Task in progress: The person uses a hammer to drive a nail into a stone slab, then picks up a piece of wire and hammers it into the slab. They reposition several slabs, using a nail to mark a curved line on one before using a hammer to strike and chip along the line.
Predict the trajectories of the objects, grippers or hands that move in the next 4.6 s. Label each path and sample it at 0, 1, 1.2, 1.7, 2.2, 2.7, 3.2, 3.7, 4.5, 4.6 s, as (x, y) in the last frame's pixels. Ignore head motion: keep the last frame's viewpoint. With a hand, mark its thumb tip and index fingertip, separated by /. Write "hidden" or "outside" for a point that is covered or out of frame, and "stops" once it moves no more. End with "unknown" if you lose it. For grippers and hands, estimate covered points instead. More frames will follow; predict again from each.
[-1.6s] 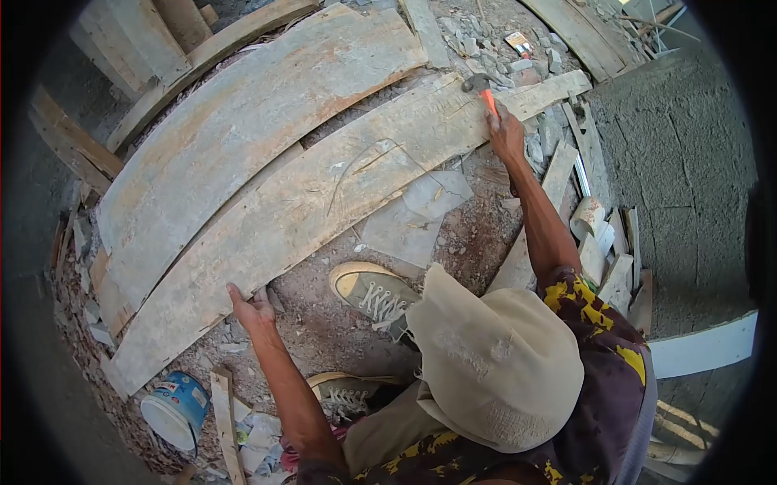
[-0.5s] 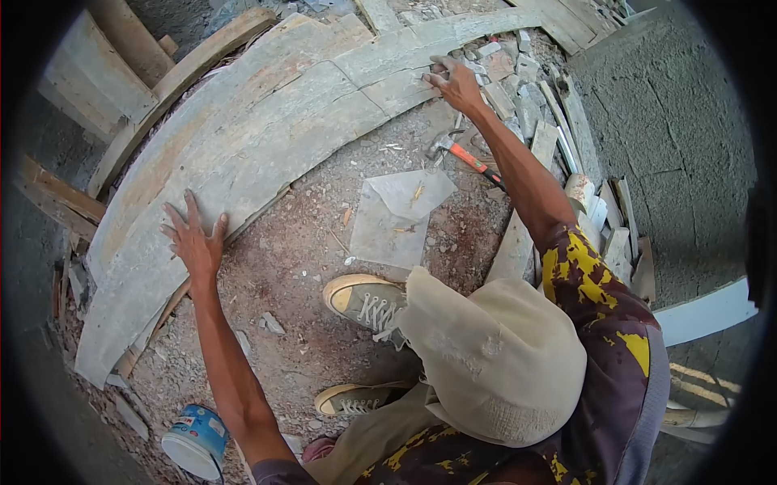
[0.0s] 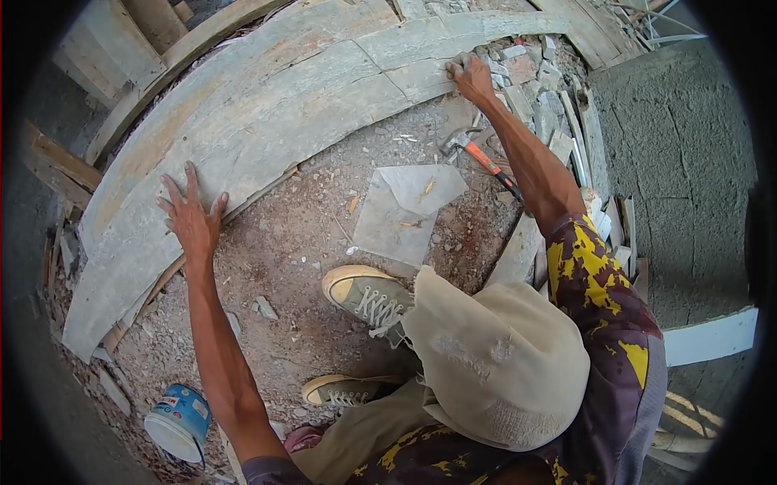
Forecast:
claw hammer with orange and black handle: (483, 161) (483, 161) (483, 161) (483, 161) (483, 161) (483, 161) (483, 161) (486, 169) (490, 181) (485, 150)
long narrow cement-stained plank: (297, 115) (277, 124) (231, 148) stops
metal nail: hidden hidden hidden hidden hidden (230, 382) (245, 390) (253, 385) hidden hidden
left hand: (223, 198)/(192, 165) (213, 202)/(188, 172) (198, 245)/(184, 220) (268, 337)/(275, 315) (158, 438)/(159, 432) (214, 393)/(210, 376) (236, 399)/(236, 389) (252, 399)/(248, 393) (211, 425)/(212, 423) (214, 424)/(214, 422)
right hand: (446, 64)/(452, 69) (457, 155)/(463, 157) (465, 157)/(472, 154) (285, 331)/(294, 325) (276, 337)/(285, 331) (213, 377)/(217, 371) (226, 392)/(234, 385) (257, 384)/(265, 376) (452, 172)/(456, 154) (453, 178)/(455, 156)

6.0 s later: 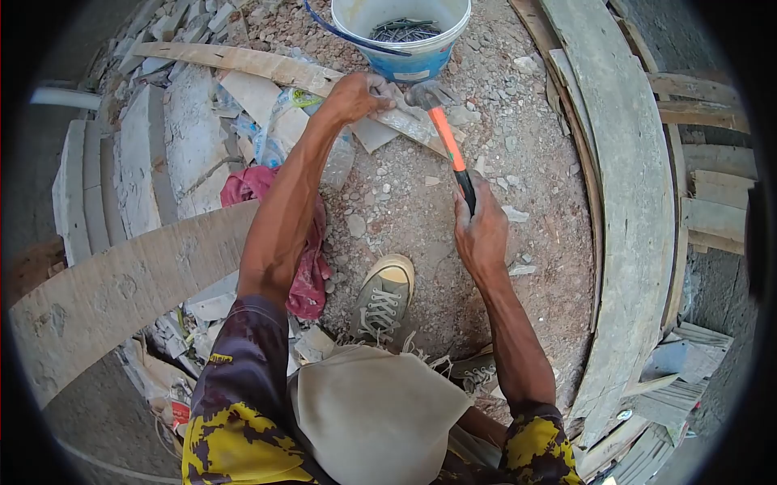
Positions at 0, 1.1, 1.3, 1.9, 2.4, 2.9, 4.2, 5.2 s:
claw hammer with orange and black handle: (450, 145) (445, 140) (468, 119) (449, 126) (437, 149) (468, 132) (429, 150) (463, 131)
right hand: (462, 198)/(471, 177) (466, 202)/(469, 161) (467, 192)/(482, 149) (474, 192)/(483, 151) (470, 199)/(471, 165) (475, 193)/(487, 154) (460, 194)/(462, 155) (478, 193)/(488, 157)

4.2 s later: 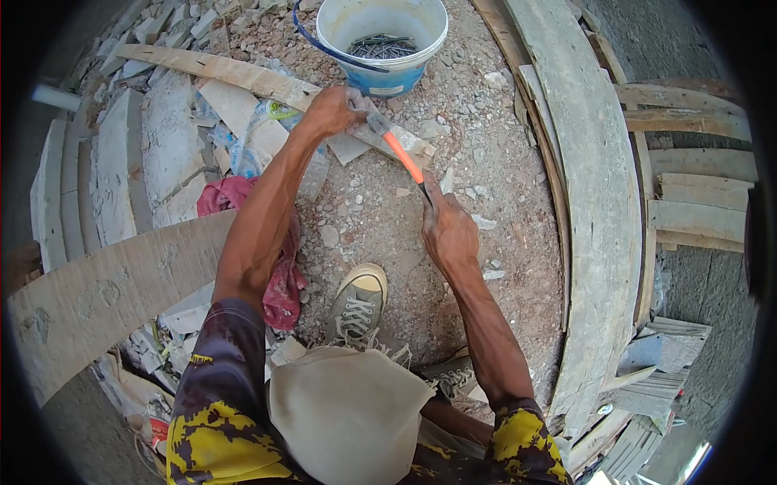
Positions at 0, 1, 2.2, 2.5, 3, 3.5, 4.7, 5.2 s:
claw hammer with orange and black handle: (407, 161) (442, 147) (447, 171) (414, 175) (414, 168) (421, 170) (516, 184) (551, 378)
left hand: (371, 119)/(357, 119) (371, 119)/(354, 120) (378, 118)/(359, 116) (380, 118)/(357, 116) (381, 117)/(357, 115) (380, 116)/(358, 112) (385, 123)/(362, 118) (381, 131)/(360, 126)
right hand: (431, 204)/(433, 167) (448, 202)/(459, 168) (451, 220)/(462, 191) (441, 222)/(441, 192) (438, 213)/(443, 179) (442, 218)/(447, 187) (523, 230)/(528, 202) (536, 398)/(545, 387)

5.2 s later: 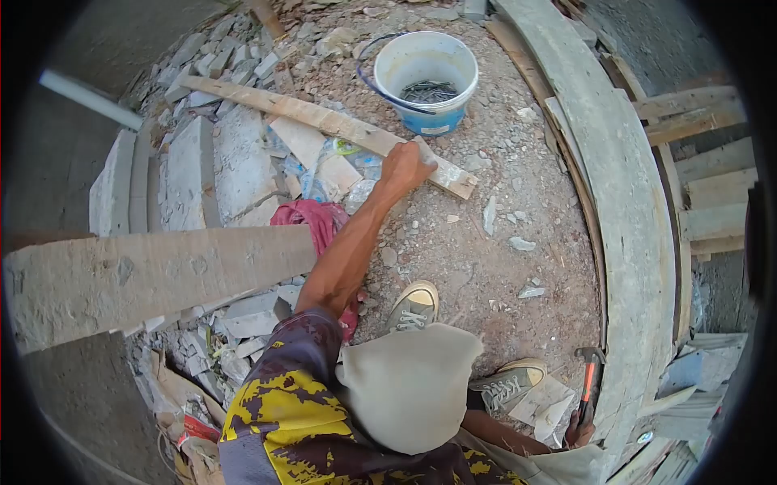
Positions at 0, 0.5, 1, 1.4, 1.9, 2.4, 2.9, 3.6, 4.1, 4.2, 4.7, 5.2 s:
claw hammer with orange and black handle: (588, 388) (544, 426) (554, 425) (554, 425) (554, 425) (535, 420) (596, 414) (585, 383) (605, 409) (600, 425) (575, 379) (572, 388)
long narrow cement-stained plank: (631, 218) (631, 218) (629, 296) (628, 306) (591, 339) (578, 348) (590, 316) (592, 318) (589, 308) (589, 306) (591, 304) (581, 280)
left hand: (432, 164)/(415, 160) (548, 33)/(513, 27) (621, 229)/(629, 212) (639, 221)/(673, 221) (591, 240)/(613, 251) (550, 259)/(577, 256) (567, 321)/(547, 315) (577, 309)/(572, 308) (577, 309)/(570, 308) (575, 310)/(568, 308) (579, 310)/(569, 311) (574, 316)/(564, 317)
right hand: (574, 413)/(584, 402) (533, 456)/(547, 451) (637, 361)/(662, 355) (623, 378)/(644, 378) (584, 416)/(593, 420) (525, 427)/(526, 428) (582, 423)/(583, 422) (575, 400)/(581, 398) (592, 409)/(594, 409) (587, 408)/(589, 410) (570, 392)/(573, 393) (560, 392)/(561, 392)

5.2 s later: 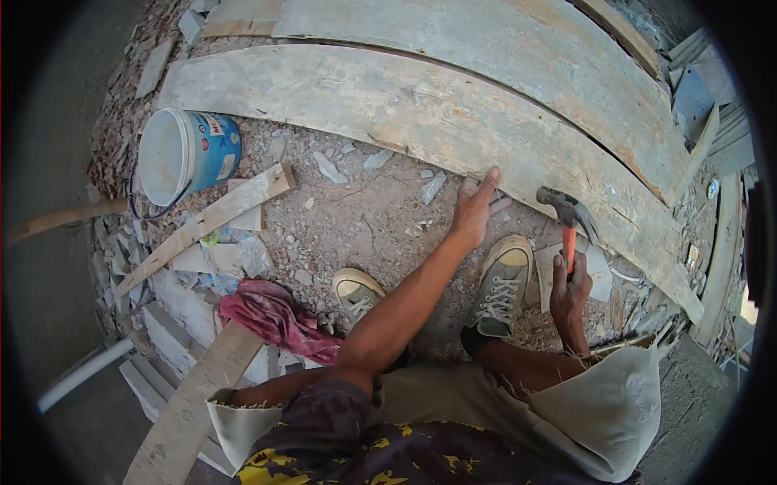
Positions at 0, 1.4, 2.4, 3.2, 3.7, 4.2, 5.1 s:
claw hammer with orange and black handle: (569, 244) (507, 160) (425, 103) (428, 142) (505, 178) (621, 175) (290, 48)
long narrow cement-stained plank: (467, 127) (454, 118) (431, 111) (444, 110) (555, 179) (474, 120) (388, 113)
left hand: (495, 171)/(494, 175) (291, 125)/(306, 126) (316, 112)/(324, 111) (317, 114)/(324, 114) (304, 105)/(321, 102) (301, 100)/(326, 88) (237, 131)/(252, 133)
right hand: (559, 258)/(562, 254) (524, 192)/(519, 166) (446, 158)/(445, 117) (440, 177)/(440, 137) (507, 221)/(512, 191) (611, 207)/(607, 185) (340, 89)/(345, 50)

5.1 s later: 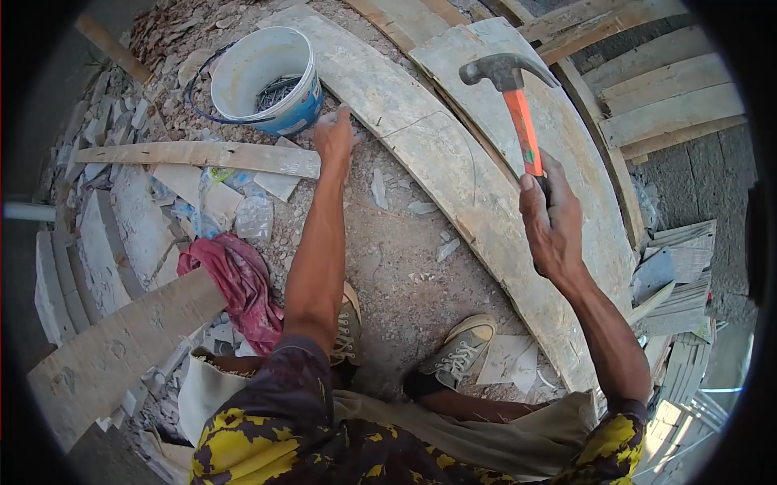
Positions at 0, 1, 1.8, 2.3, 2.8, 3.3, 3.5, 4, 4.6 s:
claw hammer with orange and black handle: (524, 132) (444, 124) (535, 155) (540, 382) (536, 408) (553, 405) (585, 387) (586, 265) (586, 261)
long narrow cement-stained plank: (461, 182) (460, 176) (437, 155) (503, 228) (544, 303) (538, 291) (532, 274) (512, 251) (508, 248)
thin bent wire: (442, 113) (442, 113) (442, 113) (467, 145) (490, 178) (510, 209) (490, 200) (459, 141) (458, 147)
left hand: (342, 104)/(341, 114) (351, 94)/(351, 100) (369, 106)/(362, 115) (403, 173)/(383, 160) (473, 216)/(510, 225) (523, 196)/(524, 184) (512, 193)/(515, 181) (496, 186)/(503, 157) (494, 188)/(499, 162)
right hand: (527, 179)/(531, 153) (429, 162)/(439, 147) (543, 188)/(545, 176) (513, 387)/(514, 384) (537, 426)/(533, 411) (573, 403)/(565, 405) (617, 382)/(604, 389) (610, 232)/(600, 245) (613, 235)/(604, 248)

